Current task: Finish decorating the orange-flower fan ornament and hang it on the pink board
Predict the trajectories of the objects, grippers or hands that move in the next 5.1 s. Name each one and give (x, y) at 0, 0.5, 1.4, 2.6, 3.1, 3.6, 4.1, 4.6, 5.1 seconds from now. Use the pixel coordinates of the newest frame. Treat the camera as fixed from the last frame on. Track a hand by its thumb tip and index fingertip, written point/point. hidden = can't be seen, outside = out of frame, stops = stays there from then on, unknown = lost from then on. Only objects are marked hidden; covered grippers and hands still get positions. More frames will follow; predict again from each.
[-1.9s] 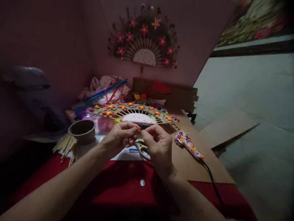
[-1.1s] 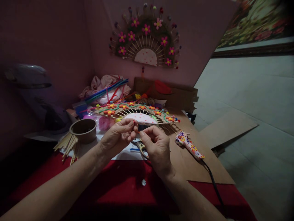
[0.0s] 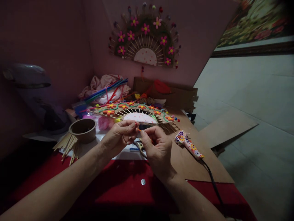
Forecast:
orange yarn strand: (139, 131) (140, 131) (141, 131) (146, 126) (141, 130) (140, 130) (138, 130) (139, 128) (139, 127)
small red bead: (137, 125) (139, 127) (140, 128) hidden hidden hidden hidden (127, 143) (127, 143)
left hand: (139, 125)/(138, 125) (141, 127)/(140, 127) (141, 128)/(140, 129) (128, 140)/(126, 141) (144, 125)/(137, 139) (143, 127)/(135, 132) (139, 119)/(131, 136) (139, 118)/(136, 131) (140, 122)/(138, 125)
right hand: (141, 133)/(141, 137) (142, 132)/(142, 136) (143, 132)/(143, 135) (148, 128)/(148, 133) (140, 132)/(140, 135) (142, 131)/(140, 134) (140, 132)/(139, 135) (142, 130)/(141, 133) (143, 129)/(143, 133)

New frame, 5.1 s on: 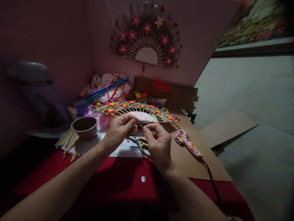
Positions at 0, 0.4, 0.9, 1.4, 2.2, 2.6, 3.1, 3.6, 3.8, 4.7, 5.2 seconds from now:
orange yarn strand: (140, 125) (146, 122) (148, 121) (148, 121) (144, 126) (140, 127) (140, 128) (138, 127) (138, 128) (141, 124) (141, 125)
right hand: (144, 127)/(143, 131) (153, 122)/(154, 124) (151, 123)/(152, 126) (152, 123)/(151, 126) (142, 128)/(142, 131) (142, 128)/(141, 132) (140, 130)/(140, 133) (140, 130)/(139, 132) (140, 130)/(139, 133) (145, 127)/(144, 131) (144, 128)/(143, 131)

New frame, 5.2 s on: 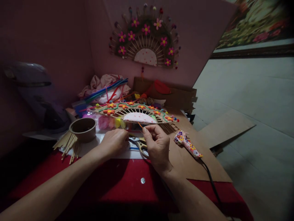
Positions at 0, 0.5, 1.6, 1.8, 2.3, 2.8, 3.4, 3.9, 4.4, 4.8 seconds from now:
orange yarn strand: (141, 126) (142, 125) (142, 126) (143, 127) (144, 132) (144, 134) (144, 134) (135, 137) (133, 156) (133, 156)
small red bead: hidden (137, 134) (140, 132) (139, 130) (138, 131) (139, 131) (138, 130) (132, 120) (135, 124) (133, 121)
left hand: (126, 141)/(126, 144) (138, 135)/(134, 138) (142, 132)/(139, 134) (141, 131)/(138, 132) (140, 132)/(136, 131) (141, 133)/(136, 131) (139, 131)/(136, 129) (134, 119)/(133, 123) (135, 125)/(133, 123) (134, 123)/(133, 122)
right hand: (144, 129)/(143, 132) (145, 129)/(144, 131) (146, 131)/(145, 132) (147, 131)/(146, 133) (150, 134)/(148, 137) (148, 137)/(147, 141) (148, 135)/(147, 139) (137, 135)/(133, 138) (151, 131)/(151, 134) (149, 133)/(148, 136)

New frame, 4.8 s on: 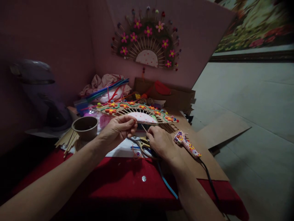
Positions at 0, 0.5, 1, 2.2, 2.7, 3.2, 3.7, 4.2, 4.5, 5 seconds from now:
small red bead: (136, 120) (133, 119) (134, 121) (136, 123) (136, 124) (137, 126) (137, 125) (136, 126) (137, 127) (138, 129)
wooden skewer: (147, 132) (150, 128) (160, 128) (156, 131) (157, 131) (155, 133) (153, 133) (152, 135) (153, 137) (154, 138)
left hand: (137, 122)/(136, 121) (134, 124)/(134, 119) (136, 125)/(134, 121) (138, 123)/(136, 123) (138, 124)/(136, 124) (140, 125)/(138, 125) (139, 126)/(138, 124) (139, 127)/(137, 127) (140, 127)/(137, 128) (141, 130)/(139, 129)
right hand: (150, 133)/(149, 135) (150, 127)/(146, 122) (158, 128)/(153, 125) (152, 131)/(147, 129) (152, 132)/(148, 129) (151, 133)/(145, 131) (148, 134)/(144, 128) (145, 135)/(143, 130) (145, 136)/(143, 131) (145, 134)/(144, 139)

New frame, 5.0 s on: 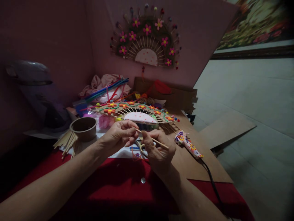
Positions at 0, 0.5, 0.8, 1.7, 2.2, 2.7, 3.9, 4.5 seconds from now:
orange yarn strand: (136, 155) (136, 155) (136, 155) (136, 155) (136, 155) (136, 155) (137, 130) (139, 130)
small red bead: (136, 130) (137, 126) (137, 126) (136, 125) (132, 121) (129, 119) (129, 119) (134, 124)
left hand: (139, 131)/(137, 130) (139, 127)/(137, 127) (139, 128)/(137, 128) (138, 125)/(136, 126) (135, 122)/(132, 123) (129, 120)/(129, 120) (130, 119)/(129, 119) (136, 126)/(135, 126)
right hand: (143, 134)/(143, 139) (145, 133)/(145, 141) (145, 134)/(144, 140) (143, 133)/(142, 139) (144, 134)/(143, 137) (149, 136)/(148, 138) (138, 133)/(139, 138) (139, 133)/(142, 138)

